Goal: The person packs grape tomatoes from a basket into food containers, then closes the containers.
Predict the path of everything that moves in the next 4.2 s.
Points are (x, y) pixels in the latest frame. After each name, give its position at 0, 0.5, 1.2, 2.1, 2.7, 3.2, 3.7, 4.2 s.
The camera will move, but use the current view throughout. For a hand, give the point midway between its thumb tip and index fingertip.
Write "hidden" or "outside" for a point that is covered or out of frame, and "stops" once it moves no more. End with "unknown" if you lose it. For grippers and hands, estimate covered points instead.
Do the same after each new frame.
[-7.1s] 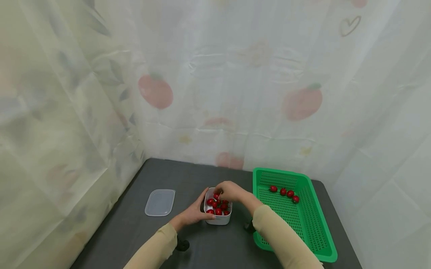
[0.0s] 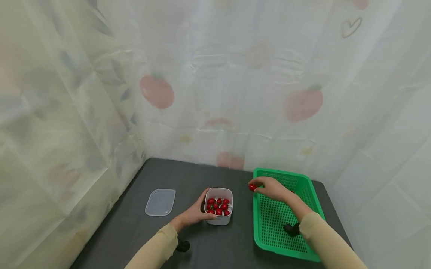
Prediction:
red grape tomato: (252, 188) (238, 189) (226, 193) (224, 205) hidden hidden hidden hidden
right hand: (248, 188) (233, 190) (221, 194) (218, 202) (219, 205) (227, 195) (245, 187) (265, 186)

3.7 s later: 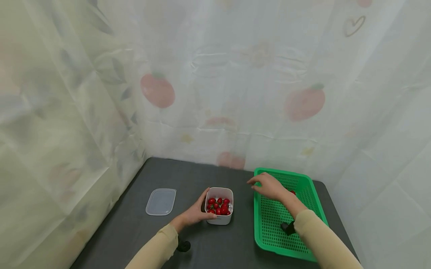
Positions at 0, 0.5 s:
right hand: (246, 187) (266, 186)

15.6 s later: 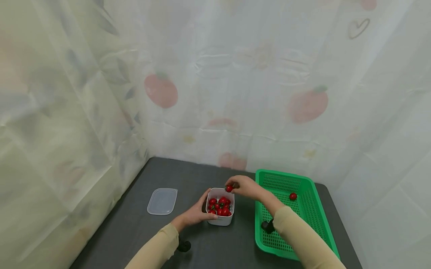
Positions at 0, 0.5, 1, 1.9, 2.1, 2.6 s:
red grape tomato: (229, 188) (222, 194) (218, 201) hidden hidden hidden
right hand: (223, 190) (217, 195) (214, 202) (218, 202) (227, 196) (260, 188)

